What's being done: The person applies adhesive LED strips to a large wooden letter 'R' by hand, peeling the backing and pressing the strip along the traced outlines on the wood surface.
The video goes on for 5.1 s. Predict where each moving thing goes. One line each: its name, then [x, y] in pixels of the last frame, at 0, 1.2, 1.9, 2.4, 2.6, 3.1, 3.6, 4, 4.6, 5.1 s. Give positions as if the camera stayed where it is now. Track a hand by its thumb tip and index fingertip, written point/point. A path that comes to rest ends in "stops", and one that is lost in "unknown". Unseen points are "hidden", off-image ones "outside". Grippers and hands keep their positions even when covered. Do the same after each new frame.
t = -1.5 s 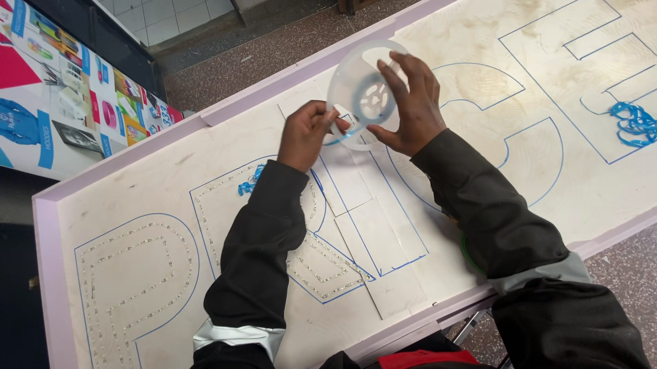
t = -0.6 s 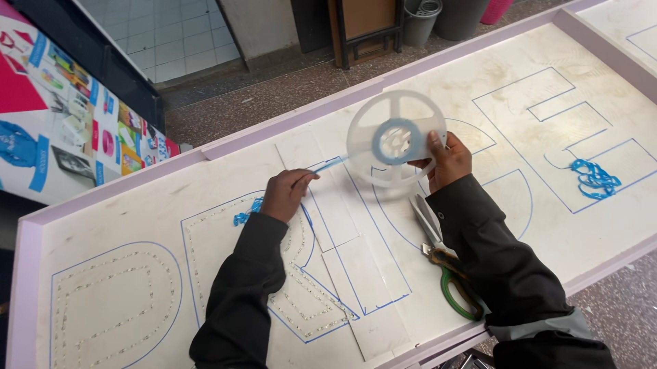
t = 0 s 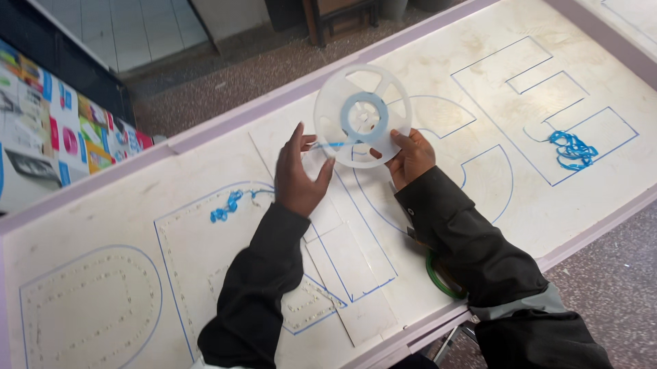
translucent white plastic reel: [362, 115] [469, 97] [361, 142] [408, 124] [415, 126] [354, 154] [363, 147] [384, 140] [441, 148] [414, 142]
LED strip with blue backing: [320, 146] [295, 193] [267, 192] [253, 234] [243, 227] [234, 218] [235, 233] [245, 235] [300, 176] [265, 231]
left hand: [332, 162]/[301, 125] [265, 205]/[274, 203] [324, 205]/[323, 199] [217, 238]/[226, 228] [177, 252]/[189, 235] [342, 218]/[322, 193] [231, 261]/[241, 258] [233, 267]/[205, 238] [395, 193]/[390, 191] [245, 242]/[242, 245]
right hand: [394, 129]/[397, 126] [476, 105]/[474, 102] [375, 154]/[372, 149] [419, 130]/[418, 128] [424, 131]/[417, 132] [363, 163]/[363, 160] [373, 154]/[375, 155] [393, 148]/[390, 144] [450, 157]/[447, 157] [424, 145]/[422, 149]

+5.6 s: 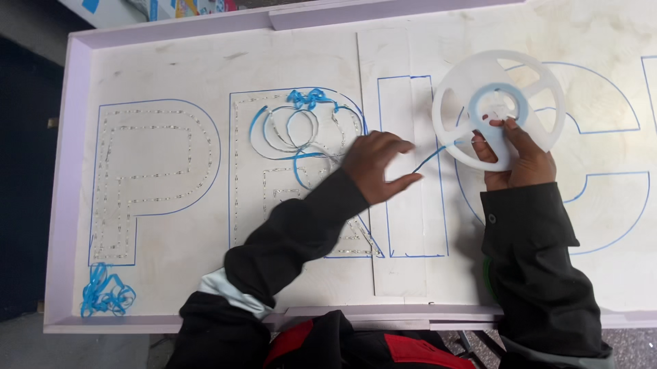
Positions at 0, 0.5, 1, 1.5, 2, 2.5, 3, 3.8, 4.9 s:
translucent white plastic reel: [498, 110] [492, 94] [508, 107] [454, 108] [488, 107] [484, 110] [500, 108] [607, 61] outside
LED strip with blue backing: [300, 146] [275, 162] [306, 161] [298, 167] [302, 146] [309, 158] [314, 159] [322, 149] [352, 121]
left hand: [420, 178]/[412, 150] [356, 161]/[351, 169] [300, 176]/[298, 161] [414, 159]/[411, 157] [328, 175]/[326, 175] [414, 185]/[407, 139] [416, 164]/[413, 165] [370, 195]/[367, 194] [400, 151]/[402, 153]
right hand: [505, 120]/[503, 122] [478, 129]/[497, 111] [522, 120]/[515, 114] [470, 113]/[471, 116] [496, 116]/[498, 118] [492, 122]/[496, 119] [523, 114]/[524, 117] [649, 74]/[638, 74] outside

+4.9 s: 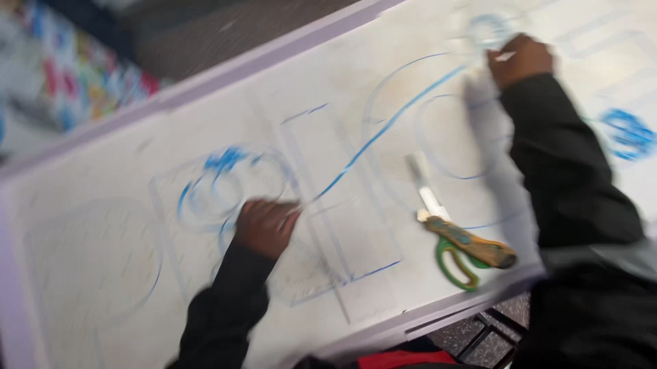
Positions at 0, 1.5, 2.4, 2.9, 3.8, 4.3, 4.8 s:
translucent white plastic reel: [489, 31] [372, 105] stops
LED strip with blue backing: [241, 200] [208, 256] [180, 270] [184, 268] [184, 271] [181, 271] [195, 262]
tangle of blue backing tape: [225, 160] [225, 160] [225, 160] [225, 160] [228, 185] [228, 180] hidden
left hand: [295, 209]/[298, 210] [143, 266]/[145, 265] [233, 224]/[223, 212] [225, 222]/[225, 217] [218, 222]/[220, 217] [216, 223]/[220, 220] [222, 225]/[224, 223]
right hand: [491, 52]/[501, 55] [232, 198]/[233, 187] [230, 228]/[225, 221] [222, 216]/[224, 216] [217, 210]/[222, 207] [224, 168]/[222, 167] [222, 111]/[222, 110]

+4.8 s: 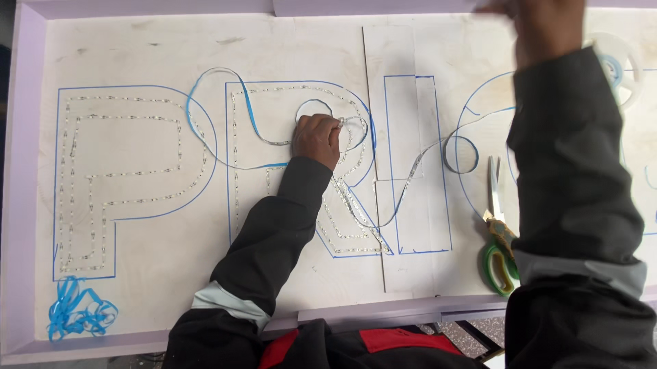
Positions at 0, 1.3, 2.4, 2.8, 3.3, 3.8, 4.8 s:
LED strip with blue backing: [293, 154] [341, 158] [358, 169] [326, 171] [309, 168] [352, 62] [364, 64]
tangle of blue backing tape: hidden [537, 197] [600, 255] [588, 217] stops
left hand: [334, 129]/[338, 128] [354, 134]/[356, 133] [374, 128]/[378, 127] [330, 149]/[329, 112] [275, 177]/[285, 158] [258, 39]/outside [344, 116]/[345, 111]
right hand: outside [589, 203]/[586, 197] [617, 266]/[617, 246] [406, 165]/[409, 152] [372, 195]/[374, 189] [372, 69]/[376, 24] [353, 121]/[356, 117]

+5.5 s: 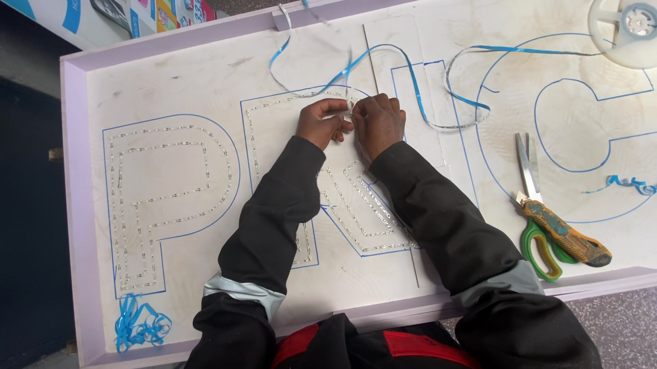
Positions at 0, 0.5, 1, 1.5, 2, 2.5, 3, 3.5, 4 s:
left hand: [341, 118]/[347, 106] [346, 110]/[355, 104] [345, 109]/[347, 107] [329, 95]/[340, 88] [344, 105]/[343, 90] [341, 106]/[337, 105] [337, 103]/[331, 105] stops
right hand: [358, 117]/[358, 115] [359, 115]/[360, 110] [352, 120]/[359, 115] [356, 116]/[358, 115] [356, 114]/[360, 113] [358, 112]/[361, 112] [357, 114]/[361, 110] [360, 113]/[358, 118] [362, 104]/[356, 105]

